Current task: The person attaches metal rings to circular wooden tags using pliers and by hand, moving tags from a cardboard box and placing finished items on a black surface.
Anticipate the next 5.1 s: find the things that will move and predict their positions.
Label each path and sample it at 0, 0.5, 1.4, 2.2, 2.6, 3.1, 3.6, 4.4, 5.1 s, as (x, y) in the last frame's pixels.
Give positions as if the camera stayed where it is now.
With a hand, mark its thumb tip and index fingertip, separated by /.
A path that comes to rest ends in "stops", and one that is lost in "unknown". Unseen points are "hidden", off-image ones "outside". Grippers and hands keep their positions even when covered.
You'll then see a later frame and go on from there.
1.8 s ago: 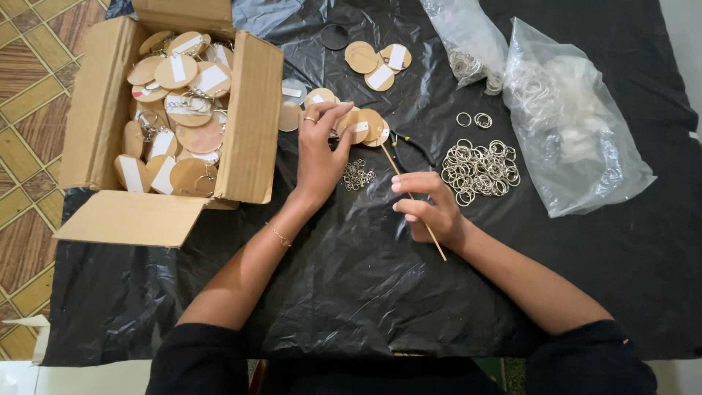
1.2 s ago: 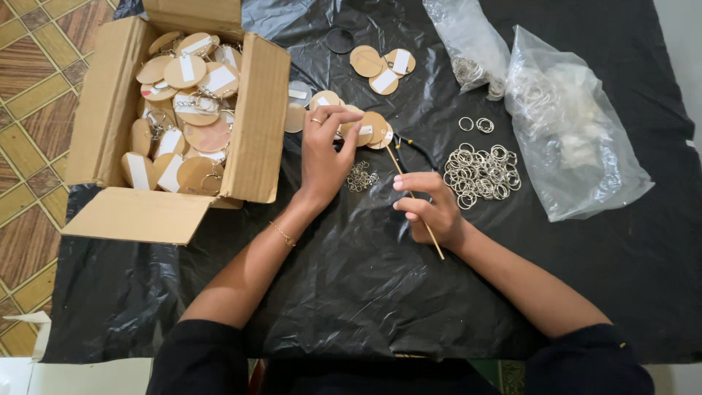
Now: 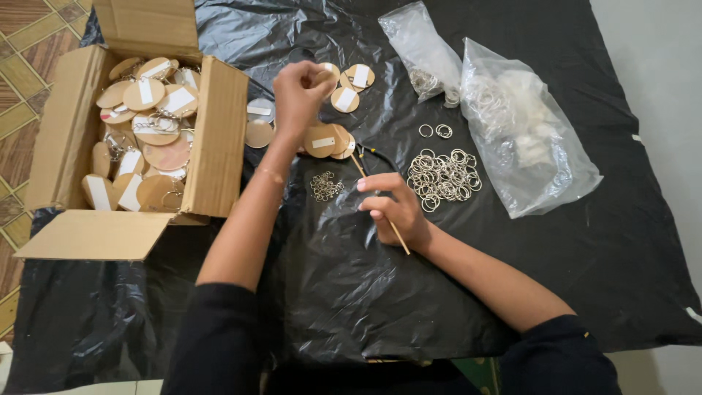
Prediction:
thin wooden skewer: (380, 203) (377, 187) (377, 200) (376, 202) (375, 201) (375, 202) (371, 209) (375, 180) (395, 155)
round wooden tag with plain face: (322, 80) (320, 119) (313, 126) (313, 133) (312, 133) (315, 139) (290, 121) (335, 128) (334, 121)
left hand: (336, 80)/(328, 83) (313, 114)/(315, 106) (318, 130)/(305, 108) (325, 132)/(319, 126) (324, 133)/(316, 126) (322, 146)/(324, 144) (295, 118)/(295, 111) (343, 146)/(333, 109) (350, 146)/(331, 117)
right hand: (378, 214)/(363, 206) (383, 210)/(365, 203) (374, 212)/(359, 205) (371, 213)/(359, 208) (371, 212)/(361, 207) (366, 207)/(357, 204) (364, 224)/(354, 214) (373, 202)/(368, 194) (362, 169)/(389, 174)

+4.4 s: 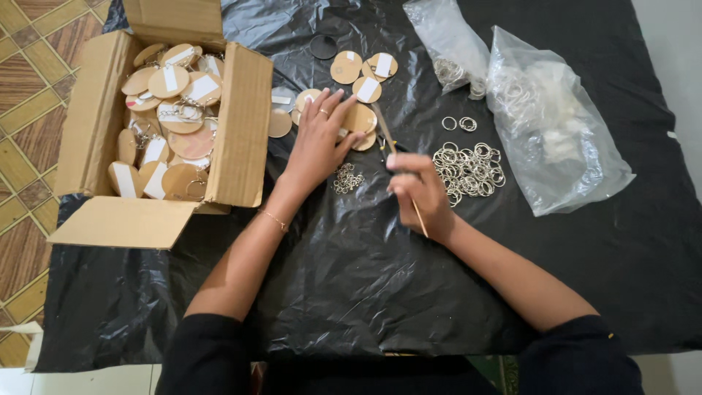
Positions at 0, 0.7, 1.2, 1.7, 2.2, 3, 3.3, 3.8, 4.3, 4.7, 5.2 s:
thin wooden skewer: (400, 171) (419, 146) (410, 164) (412, 166) (402, 173) (395, 173) (395, 175) (393, 174) (396, 174) (397, 178) (395, 181)
round wooden tag with wide white label: (367, 90) (367, 90) (370, 89) (372, 59) (354, 111) (352, 116) (352, 116) (353, 116) (353, 117) (351, 116) (347, 116)
left hand: (364, 135)/(356, 98) (371, 136)/(353, 105) (377, 98)/(355, 80) (376, 61)/(373, 47) (350, 107)/(350, 99) (352, 114)/(353, 110) (352, 114)/(352, 111) (351, 115)/(350, 112) (352, 119)/(349, 116) (349, 118)/(350, 117) (346, 115)/(350, 115)
right hand: (398, 194)/(391, 186) (384, 160)/(412, 166) (388, 173)/(408, 190) (403, 195)/(408, 196) (408, 202)/(391, 187) (401, 201)/(387, 189) (399, 201)/(388, 191) (398, 204)/(388, 193) (400, 199)/(389, 194) stops

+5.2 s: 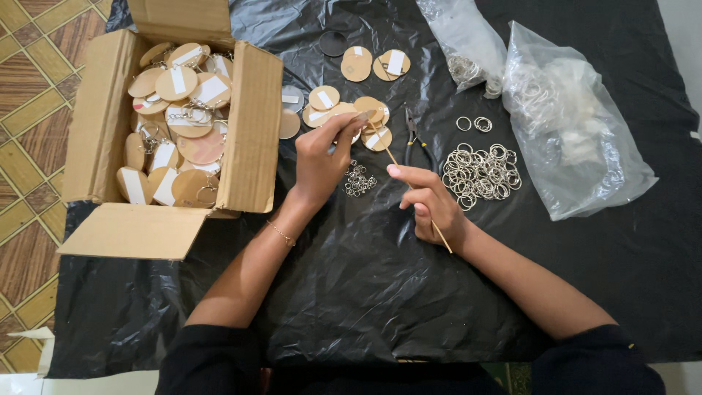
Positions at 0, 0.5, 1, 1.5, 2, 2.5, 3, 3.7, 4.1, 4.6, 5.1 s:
thin wooden skewer: (411, 188) (409, 188) (407, 167) (411, 201) (408, 192) (413, 190) (416, 185) (416, 185) (415, 183) (418, 186) (414, 181)
round wooden tag with wide white label: (361, 120) (358, 120) (383, 137) (354, 110) (377, 129) stops
round wooden tag with small white label: (356, 61) (356, 61) (356, 61) (356, 61) (356, 61) (356, 61) (363, 58) (360, 111) (364, 118) (361, 120) (372, 138)
left hand: (359, 119)/(364, 118) (357, 121)/(362, 119) (389, 141)/(397, 137) (352, 113)/(350, 95) (382, 116)/(382, 113) (368, 65)/(344, 50) (363, 68)/(352, 58) (363, 116)/(363, 115) (366, 123)/(366, 122) (359, 122)/(368, 117) (382, 141)/(394, 139)
right hand: (418, 209)/(402, 205) (413, 208)/(398, 205) (409, 203)/(396, 188) (413, 224)/(398, 210) (428, 229)/(404, 215) (433, 226)/(407, 212) (432, 221)/(407, 208) (423, 214)/(402, 201) (418, 206)/(399, 197) (429, 203)/(404, 202) (415, 204)/(398, 193)

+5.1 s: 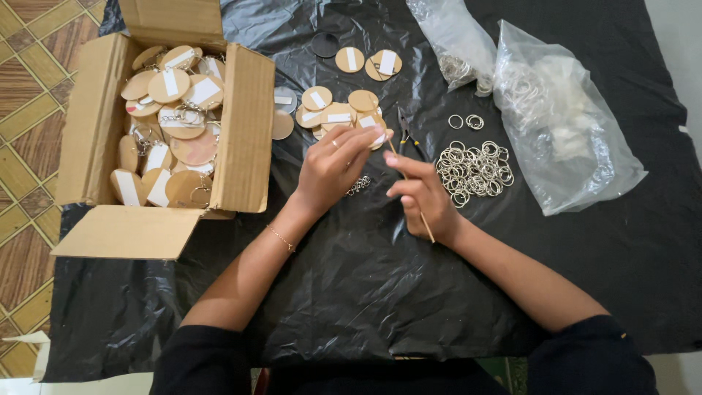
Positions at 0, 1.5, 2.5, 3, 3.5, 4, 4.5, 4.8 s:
round wooden tag with small white label: (362, 136) (346, 119) (351, 121) (348, 121) (350, 121) (349, 121) (357, 132) (370, 141)
left hand: (372, 138)/(383, 136) (356, 120)/(361, 93) (356, 118)/(354, 107) (356, 116)/(351, 111) (357, 118)/(352, 113) (358, 121)/(353, 113) (371, 134)/(371, 128) (381, 142)/(387, 139)
right hand: (405, 200)/(389, 190) (405, 199)/(389, 194) (405, 203)/(388, 194) (407, 201)/(392, 200) (409, 198)/(396, 200) (412, 189)/(396, 198) (415, 187)/(399, 194) (408, 189)/(391, 188)

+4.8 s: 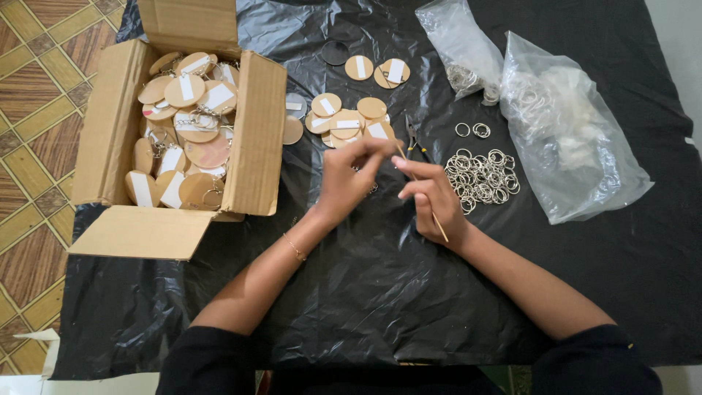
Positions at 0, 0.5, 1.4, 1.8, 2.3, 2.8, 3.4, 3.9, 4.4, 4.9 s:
thin wooden skewer: (418, 184) (416, 205) (436, 176) (439, 171) (437, 173) (436, 176) (428, 178) stops
round wooden tag with small white label: (380, 147) (362, 128) (384, 133) stops
round wooden tag with long white label: (359, 67) (359, 67) (359, 67) (362, 69) (366, 73) (370, 76) (367, 111) (366, 109) (371, 111) (376, 115)
left hand: (390, 148)/(397, 146) (366, 127)/(364, 122) (379, 102)/(380, 95) (373, 80)/(374, 59) (366, 93)/(367, 84) (381, 78)/(382, 64) (359, 118)/(359, 105) (358, 116)/(360, 106) (360, 116)/(365, 109) (366, 118)/(369, 112)
right hand: (417, 195)/(400, 194) (423, 233)/(409, 223) (453, 190)/(430, 195) (456, 183)/(433, 189) (453, 184)/(429, 190) (449, 186)/(427, 192) (441, 191)/(420, 196) (437, 197)/(418, 198) stops

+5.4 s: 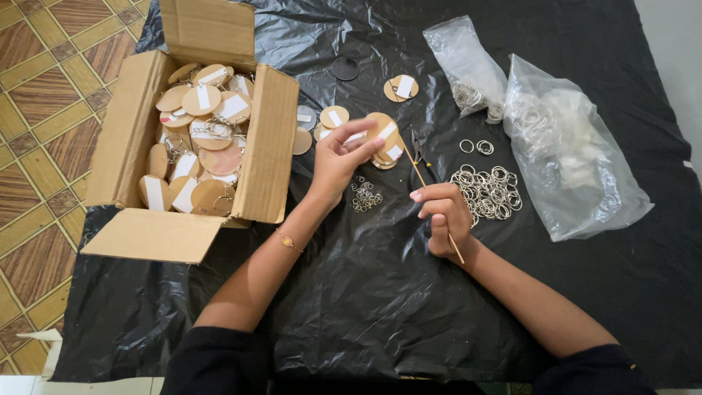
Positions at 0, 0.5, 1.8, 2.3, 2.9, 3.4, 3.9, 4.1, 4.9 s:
thin wooden skewer: (431, 200) (428, 200) (421, 203) (418, 203) (418, 201) (418, 202) (419, 201) (419, 202) (422, 185)
round wooden tag with long white label: (382, 133) (380, 142) (379, 145) (377, 147) (376, 146) (376, 145) (374, 143) (373, 142) (350, 139)
left hand: (382, 139)/(374, 119) (386, 144)/(379, 132) (383, 143)/(383, 132) (384, 143)/(383, 129) (380, 140)/(381, 128) (384, 143)/(383, 136) (384, 143)/(383, 133) (379, 143)/(378, 135) (406, 175)/(418, 173)
right hand: (440, 219)/(422, 217) (435, 223)/(426, 227) (423, 239)/(427, 235) (423, 243)/(425, 238) (426, 236)/(426, 238) (429, 230)/(426, 238) (434, 224)/(429, 238) (437, 222)/(431, 239) (429, 217)/(426, 227)

